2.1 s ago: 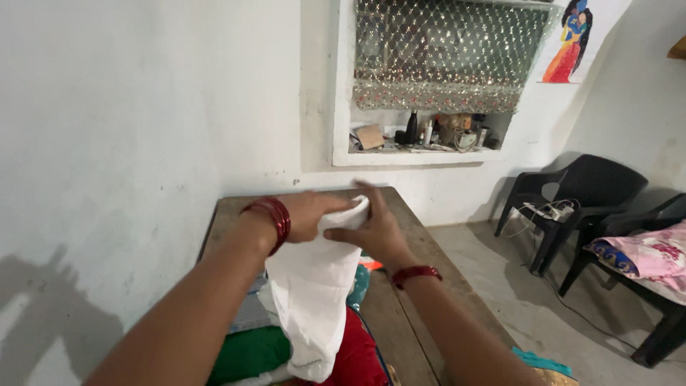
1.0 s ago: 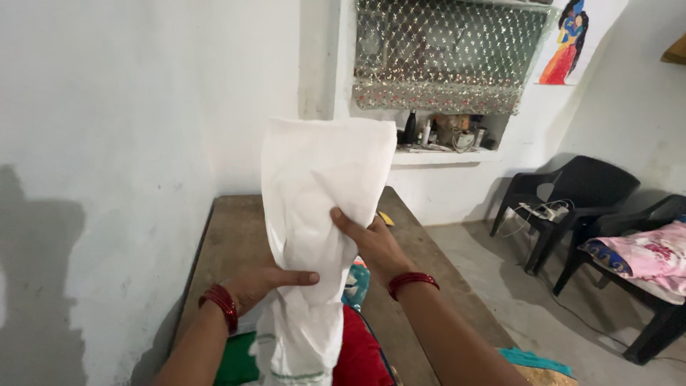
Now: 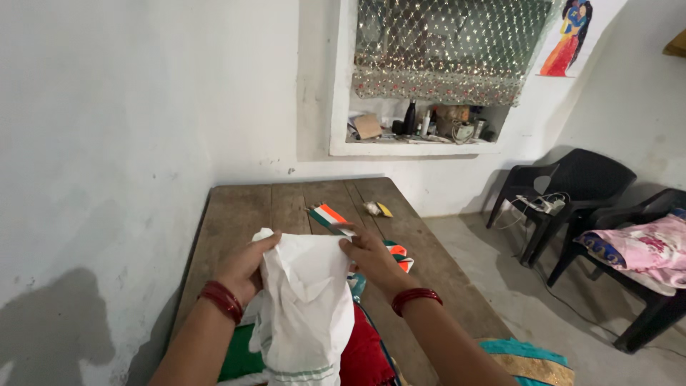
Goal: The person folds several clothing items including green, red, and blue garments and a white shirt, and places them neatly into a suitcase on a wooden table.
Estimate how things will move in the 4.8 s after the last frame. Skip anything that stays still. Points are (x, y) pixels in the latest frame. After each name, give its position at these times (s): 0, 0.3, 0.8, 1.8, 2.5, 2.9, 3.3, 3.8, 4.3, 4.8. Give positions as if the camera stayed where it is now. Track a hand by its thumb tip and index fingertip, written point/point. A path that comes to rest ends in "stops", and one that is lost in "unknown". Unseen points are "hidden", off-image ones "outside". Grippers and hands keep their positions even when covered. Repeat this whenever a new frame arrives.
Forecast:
white garment: (305, 300) (309, 298) (314, 297) (323, 283) (320, 318) (314, 297) (312, 278) (311, 274) (311, 287) (319, 294)
left hand: (276, 234)/(285, 241) (277, 234)/(256, 223) (275, 253)/(291, 232) (290, 287)/(286, 230) (331, 287)/(323, 243) (314, 272)/(315, 256) (284, 273)/(276, 261) (289, 272)/(298, 269) (279, 280)/(284, 263) (258, 269)/(262, 275)
right hand: (341, 244)/(341, 225) (341, 248)/(335, 228) (345, 273)/(346, 236) (345, 256)/(345, 223) (321, 269)/(315, 249) (334, 290)/(334, 251) (341, 258)/(343, 238) (341, 286)/(335, 249) (360, 275)/(354, 263) (369, 272)/(361, 277)

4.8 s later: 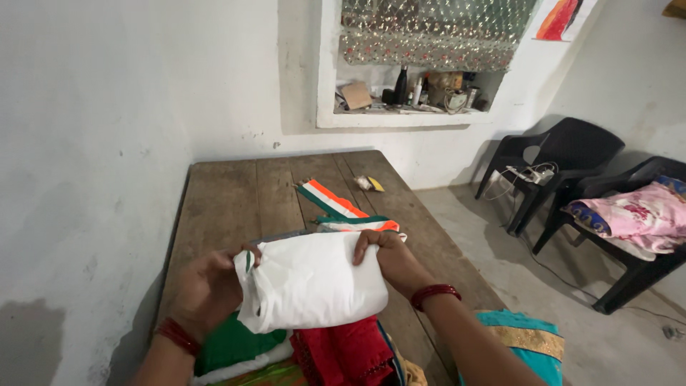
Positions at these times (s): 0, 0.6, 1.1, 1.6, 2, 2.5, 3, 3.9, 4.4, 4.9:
white garment: (313, 281) (304, 295) (318, 333) (333, 375) outside (345, 382) (356, 372) (351, 379) (356, 381) (355, 383)
left hand: (243, 256)/(248, 263) (269, 291)/(263, 279) (285, 324)/(274, 315) (320, 384)/(312, 367) outside (348, 385)/(331, 382) (352, 356)/(344, 319) (357, 362)/(366, 331) stops
right hand: (368, 254)/(359, 261) (344, 296)/(330, 264) (354, 320)/(340, 291) (359, 349)/(347, 321) (350, 357)/(322, 340) (341, 359)/(337, 341) (364, 371)/(359, 351) (365, 368)/(375, 335) (368, 376)/(380, 338) outside/(387, 375)

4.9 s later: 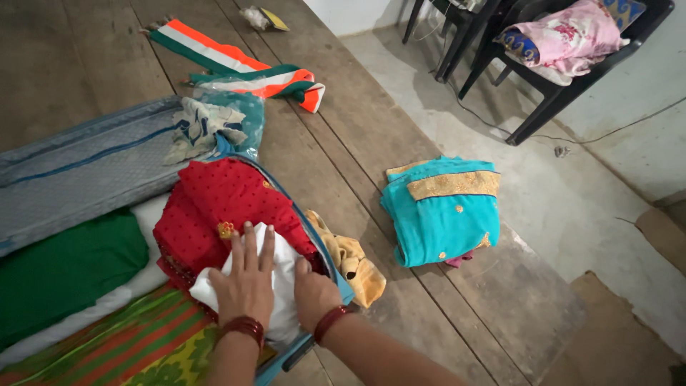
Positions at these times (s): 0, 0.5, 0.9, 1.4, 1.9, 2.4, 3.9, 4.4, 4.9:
white garment: (266, 285) (261, 294) (269, 292) (286, 301) (277, 306) (282, 293) (262, 278) stops
left hand: (263, 266)/(267, 228) (291, 280)/(300, 243) (304, 288)/(323, 256) (277, 283)/(279, 233) (284, 271)/(284, 219) (283, 248)/(288, 211) (255, 207)/(257, 181) (259, 199)/(236, 181) (239, 187)/(232, 168)
right hand: (304, 300)/(309, 264) (304, 288)/(304, 288) (316, 315)/(319, 306) (300, 287)/(291, 242) (290, 285)/(279, 236) (296, 267)/(285, 225) (250, 208)/(262, 187) (252, 210)/(263, 185) (224, 205)/(237, 171)

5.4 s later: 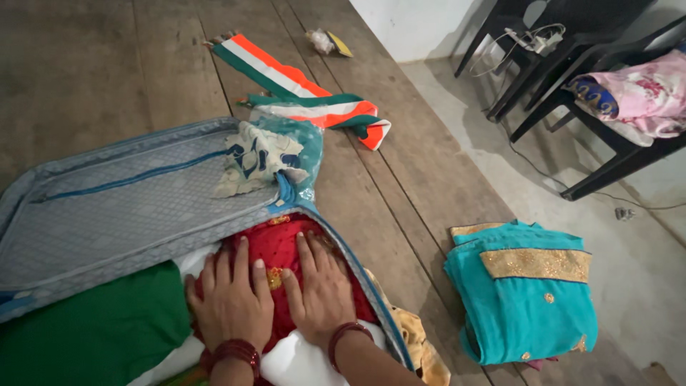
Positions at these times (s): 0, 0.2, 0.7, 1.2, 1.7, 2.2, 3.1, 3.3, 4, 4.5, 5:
white garment: (303, 361) (303, 361) (303, 361) (303, 361) (312, 377) (314, 378) (318, 374) (313, 374) outside outside (308, 380)
left hand: (259, 264)/(242, 240) (258, 264)/(244, 241) (257, 265)/(245, 241) (283, 328)/(259, 336) (298, 325)/(287, 335) (304, 328)/(289, 334) (344, 346)/(298, 301) (347, 348)/(300, 299) (317, 325)/(292, 286) (321, 330)/(292, 290) (380, 316)/(370, 267)
right hand: (285, 274)/(303, 235) (278, 271)/(297, 231) (261, 270)/(273, 231) (261, 265)/(272, 227) (311, 329)/(325, 279) (311, 332)/(325, 283) (315, 331)/(328, 283) (315, 326)/(328, 280) (318, 333)/(326, 286) (316, 339)/(322, 289) (380, 325)/(386, 283)

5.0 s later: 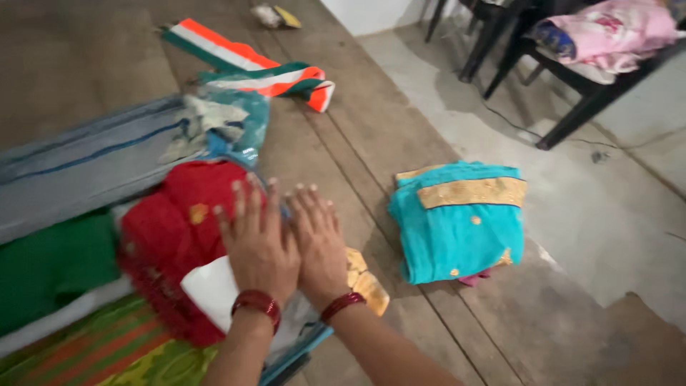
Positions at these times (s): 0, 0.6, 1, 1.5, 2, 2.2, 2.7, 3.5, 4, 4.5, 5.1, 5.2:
turquoise saree with gold border: (458, 222) (468, 223) (454, 227) (457, 244) (324, 204) (268, 246) (254, 231) (226, 244) (207, 234) (103, 199) (22, 233) (26, 232)
left hand: (288, 224)/(272, 182) (465, 293)/(484, 251) (436, 283)/(460, 253) (427, 283)/(428, 260) (275, 224)/(318, 213) (218, 252)/(262, 244) (177, 255)/(177, 258) (126, 271)/(103, 254) (133, 284)/(143, 240) outside outside outside
right hand: (287, 231)/(288, 195) (485, 250)/(508, 239) (497, 249)/(498, 271) (484, 245)/(506, 240) (357, 300)/(336, 274) (315, 316)/(276, 312) (264, 325)/(256, 331) (199, 323)/(194, 318) (191, 290)/(180, 274) (226, 173)/(237, 101) outside outside

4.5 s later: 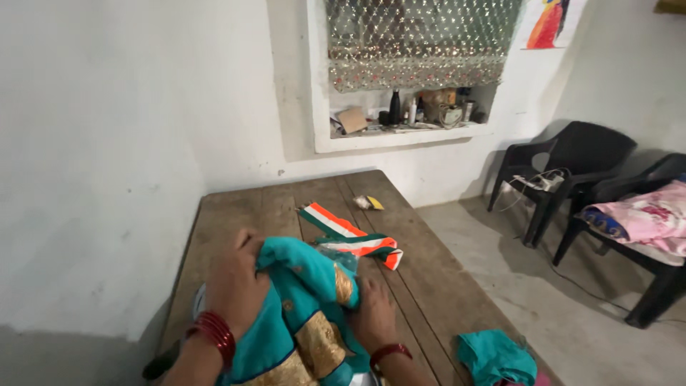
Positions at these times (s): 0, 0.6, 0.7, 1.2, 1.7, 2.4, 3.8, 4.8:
turquoise saree with gold border: (300, 316) (263, 326) (264, 326) (289, 323) (293, 323) (293, 319) (252, 241) (252, 191)
left hand: (260, 270)/(266, 243) (246, 259)/(235, 269) (255, 265)/(240, 275) (294, 369)/(268, 302) (267, 318)/(266, 314) (264, 298)/(244, 278) (202, 185)/(180, 161) (160, 163)/(165, 143)
right hand: (345, 310)/(355, 278) (254, 325)/(267, 275) (265, 313)/(269, 275) (291, 273)/(291, 265) (301, 268)/(318, 247) (265, 260)/(275, 245) (344, 125)/(354, 140) (325, 149)/(323, 146)

